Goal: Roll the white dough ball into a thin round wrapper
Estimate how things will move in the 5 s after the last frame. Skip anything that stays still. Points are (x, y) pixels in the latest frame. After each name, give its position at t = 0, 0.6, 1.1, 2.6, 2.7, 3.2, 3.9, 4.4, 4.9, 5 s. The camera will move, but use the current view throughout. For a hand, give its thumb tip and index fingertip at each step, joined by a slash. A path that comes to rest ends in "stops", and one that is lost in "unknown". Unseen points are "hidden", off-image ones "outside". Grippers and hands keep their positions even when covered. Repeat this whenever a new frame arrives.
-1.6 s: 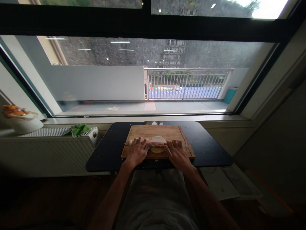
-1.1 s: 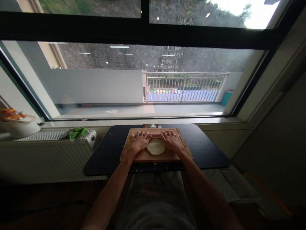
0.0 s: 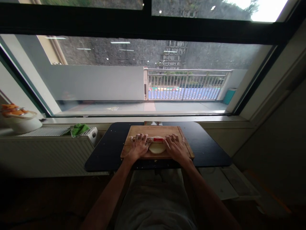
wooden rolling pin with red label: (156, 140) (157, 141) (156, 148) (157, 148) (157, 148) (156, 151) (156, 144) (155, 144) (154, 149) (154, 147)
left hand: (149, 141)/(148, 136) (149, 143)/(148, 139) (148, 149)/(147, 144) (149, 147)/(148, 143) (149, 147)/(148, 144) (148, 148)/(148, 145) (150, 144)/(150, 140) (149, 144)/(149, 141) (148, 148)/(149, 144) (148, 147)/(149, 143)
right hand: (167, 144)/(162, 140) (166, 144)/(163, 141) (167, 150)/(165, 145) (165, 154)/(167, 146) (165, 155)/(167, 147) (163, 159)/(166, 150) (167, 143)/(165, 138) (165, 145)/(165, 140) (162, 157)/(165, 145) (162, 153)/(165, 144)

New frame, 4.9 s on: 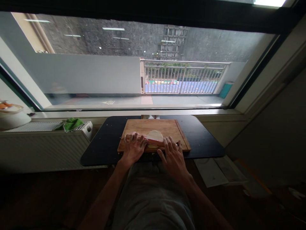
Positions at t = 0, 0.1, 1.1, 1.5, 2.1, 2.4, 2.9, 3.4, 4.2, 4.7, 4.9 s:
wooden rolling pin with red label: (151, 142) (151, 140) (151, 141) (150, 138) (150, 136) (149, 140) (149, 138) (149, 136) (149, 136) (149, 141) (149, 140)
left hand: (145, 141)/(146, 137) (145, 140)/(146, 136) (145, 140)/(145, 136) (146, 137)/(146, 134) (145, 134)/(145, 132) (142, 132)/(142, 134) (142, 132)/(142, 135) (142, 131)/(141, 135) stops
right hand: (159, 149)/(162, 138) (159, 146)/(162, 137) (161, 142)/(162, 135) (152, 130)/(154, 123) unknown

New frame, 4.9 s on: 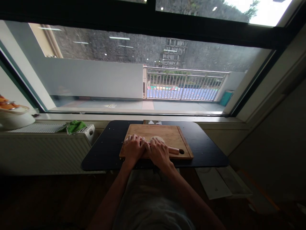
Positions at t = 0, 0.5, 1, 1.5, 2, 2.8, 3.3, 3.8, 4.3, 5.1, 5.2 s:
wooden rolling pin with red label: (151, 146) (152, 149) (151, 147) (151, 148) (152, 148) (151, 142) stops
left hand: (143, 138)/(141, 142) (142, 139)/(141, 142) (142, 139)/(141, 142) (141, 140)/(141, 142) (141, 139)/(141, 142) (143, 138)/(142, 140) (144, 138)/(143, 136) (144, 138)/(143, 139) (144, 138)/(143, 133) (144, 138)/(143, 139) (144, 138)/(143, 138)
right hand: (145, 142)/(149, 144) (145, 149)/(149, 144) (147, 141)/(150, 144) (146, 146)/(150, 143) (147, 148)/(149, 144) (151, 133)/(152, 136) (151, 129)/(150, 129) (149, 135)/(150, 135) (146, 126)/(148, 128) (147, 137)/(147, 131) (147, 135)/(147, 130)

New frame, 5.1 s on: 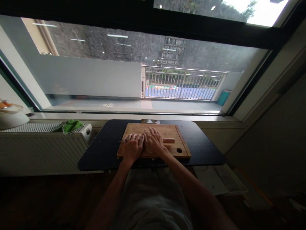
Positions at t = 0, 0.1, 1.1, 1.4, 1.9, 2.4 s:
wooden rolling pin with red label: (149, 140) (149, 139) (148, 136) (148, 135) (148, 135) (150, 132)
left hand: (142, 137)/(142, 138) (143, 137)/(142, 138) (143, 140)/(141, 134) (143, 140)/(141, 134) (143, 140)/(141, 133) (145, 133)/(144, 130)
right hand: (145, 136)/(145, 130) (146, 134)/(145, 130) (148, 122)/(149, 123) (152, 124)/(152, 123) (153, 123)/(152, 126) (160, 126)/(159, 128)

